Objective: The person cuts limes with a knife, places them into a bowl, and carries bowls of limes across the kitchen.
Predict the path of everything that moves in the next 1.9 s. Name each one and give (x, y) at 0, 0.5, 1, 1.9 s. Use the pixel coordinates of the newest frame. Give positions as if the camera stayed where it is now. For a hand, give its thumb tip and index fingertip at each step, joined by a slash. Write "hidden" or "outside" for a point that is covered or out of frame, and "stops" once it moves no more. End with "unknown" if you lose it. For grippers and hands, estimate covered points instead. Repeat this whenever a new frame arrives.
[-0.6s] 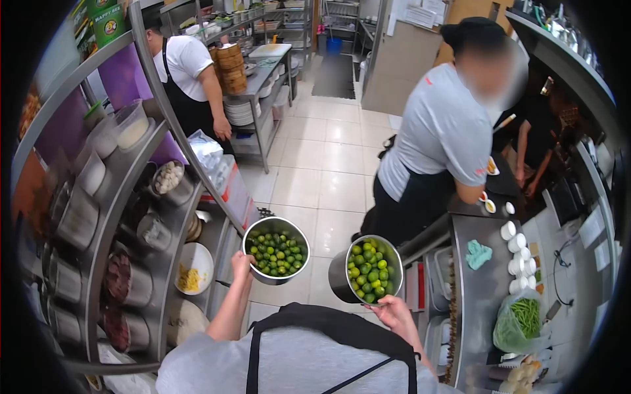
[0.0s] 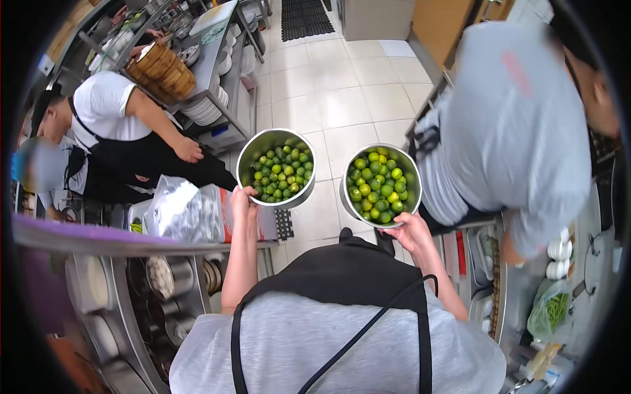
steel pot of small dark green limes: (276, 169) (245, 111) (266, 32) outside
steel pot of larger bright green limes: (381, 186) (347, 77) (359, 39) outside
left hand: (253, 192)/(248, 183) (228, 122)/(223, 121) (252, 39)/(249, 38) outside
right hand: (397, 218)/(396, 198) (357, 92)/(353, 93) (362, 44)/(361, 49) outside

